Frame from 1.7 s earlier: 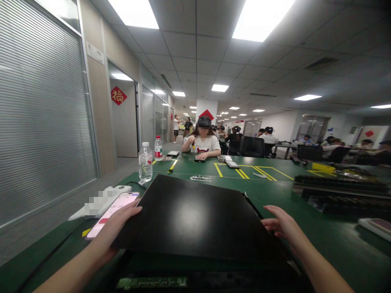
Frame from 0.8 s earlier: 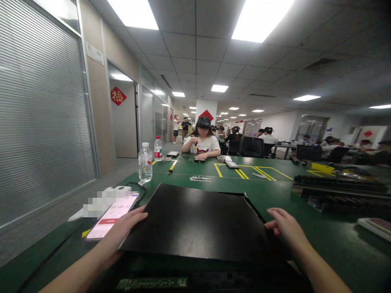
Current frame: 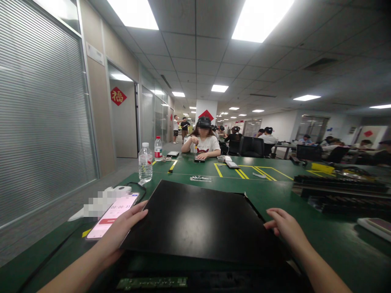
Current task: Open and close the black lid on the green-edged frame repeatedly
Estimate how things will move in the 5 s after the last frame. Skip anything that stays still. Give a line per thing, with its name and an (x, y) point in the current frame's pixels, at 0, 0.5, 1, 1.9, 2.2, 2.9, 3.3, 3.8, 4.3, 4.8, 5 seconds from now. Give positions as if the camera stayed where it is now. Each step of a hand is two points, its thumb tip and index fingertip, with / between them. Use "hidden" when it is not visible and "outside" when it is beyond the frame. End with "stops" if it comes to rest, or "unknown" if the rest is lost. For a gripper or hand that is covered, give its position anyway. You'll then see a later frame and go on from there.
flat black rectangular lid panel: (203, 218) (203, 220) (202, 222) (200, 223) (201, 223) (202, 223) (202, 225) (201, 228) (200, 229) stops
left hand: (153, 209)/(152, 199) (152, 212)/(152, 204) (154, 215)/(152, 207) (152, 217)/(151, 205) (152, 217)/(153, 206) (151, 216)/(153, 207) (149, 221)/(150, 213) (147, 226)/(149, 219) (146, 229)/(147, 221) (147, 231)/(151, 215) (143, 233)/(150, 219)
right hand: (268, 210)/(266, 211) (267, 213)/(266, 214) (265, 217)/(264, 218) (264, 219)/(262, 222) (265, 219)/(263, 221) (266, 220)/(264, 223) (265, 220)/(262, 222) (265, 219)/(262, 220) (264, 218)/(261, 221) stops

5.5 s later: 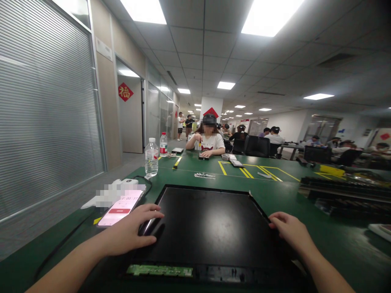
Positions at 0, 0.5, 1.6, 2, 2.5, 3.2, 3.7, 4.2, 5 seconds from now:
left hand: (153, 239)/(164, 216) (149, 258)/(167, 223) (151, 245)/(169, 222) (152, 242)/(169, 223) (154, 228)/(167, 217) (147, 222)/(158, 212) (143, 221)/(160, 202) (152, 209)/(155, 197) (160, 207)/(156, 197)

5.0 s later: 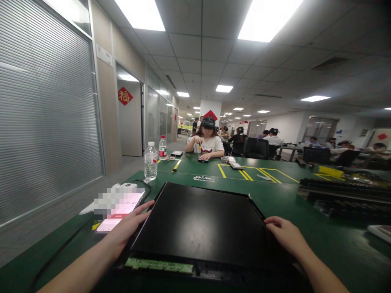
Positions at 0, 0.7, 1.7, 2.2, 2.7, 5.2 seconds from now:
flat black rectangular lid panel: (206, 221) (207, 220) (208, 215) (209, 215) (210, 207) hidden
left hand: (158, 212)/(154, 202) (156, 211)/(158, 204) (158, 207)/(161, 198) (158, 207)/(160, 198) (148, 201)/(151, 196) (165, 236)/(172, 226)
right hand: (269, 225)/(265, 224) (269, 225)/(264, 224) (269, 219)/(267, 218) (269, 217)/(266, 222) (278, 211)/(269, 212) unknown

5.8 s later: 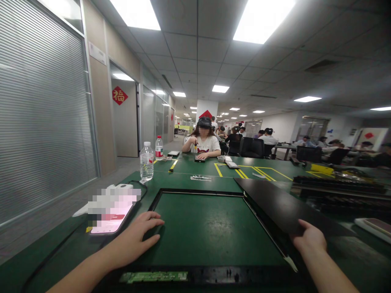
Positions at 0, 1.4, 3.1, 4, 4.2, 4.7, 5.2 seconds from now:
flat black rectangular lid panel: (286, 203) (285, 204) (210, 201) (190, 207) (189, 206) (194, 203) (200, 204)
left hand: (158, 235)/(166, 225) (159, 230)/(167, 222) (141, 200)/(147, 189) (132, 198)/(138, 190) (131, 199)/(139, 189) (139, 200)/(146, 186) (144, 205)/(150, 187)
right hand: (297, 221)/(305, 221) (293, 219)/(299, 218) (270, 206)/(262, 202) (252, 212)/(248, 213) (255, 210)/(252, 208) (260, 212)/(258, 206) (262, 211)/(262, 204)

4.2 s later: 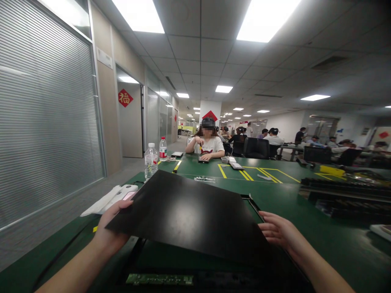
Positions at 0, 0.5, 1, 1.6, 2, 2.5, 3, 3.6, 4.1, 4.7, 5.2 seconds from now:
flat black rectangular lid panel: (194, 211) (199, 208) (206, 209) (209, 217) (209, 219) (210, 221) (210, 221) (209, 221) (210, 222) (208, 221) (203, 220)
left hand: (137, 203)/(144, 193) (144, 204)/(150, 189) (149, 210)/(155, 191) (154, 221)/(159, 200) (155, 226)/(159, 207) (156, 228)/(160, 209) (155, 227)/(160, 209) (155, 227)/(160, 209) (156, 227)/(160, 209) (156, 229)/(160, 210) (155, 218)/(159, 205)
right hand: (263, 216)/(259, 213) (269, 218)/(266, 212) (270, 217)/(270, 209) stops

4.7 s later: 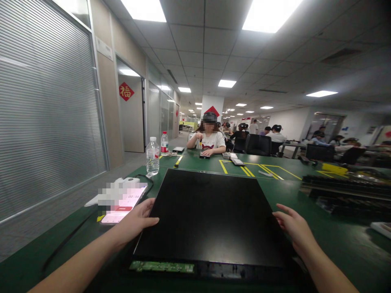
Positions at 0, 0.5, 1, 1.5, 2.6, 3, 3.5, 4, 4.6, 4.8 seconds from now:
left hand: (160, 220)/(164, 202) (159, 209)/(163, 197) (162, 209)/(163, 197) (164, 210)/(165, 198) (164, 213)/(170, 197) (164, 213)/(169, 197) (163, 213)/(166, 200) (162, 213)/(165, 201) (162, 210)/(162, 201) (161, 215)/(162, 206)
right hand: (273, 212)/(276, 205) (271, 211)/(274, 205) (270, 212)/(272, 207) (271, 214)/(271, 208) (274, 214)/(271, 211) (274, 215)/(270, 212) (271, 216)/(268, 213) stops

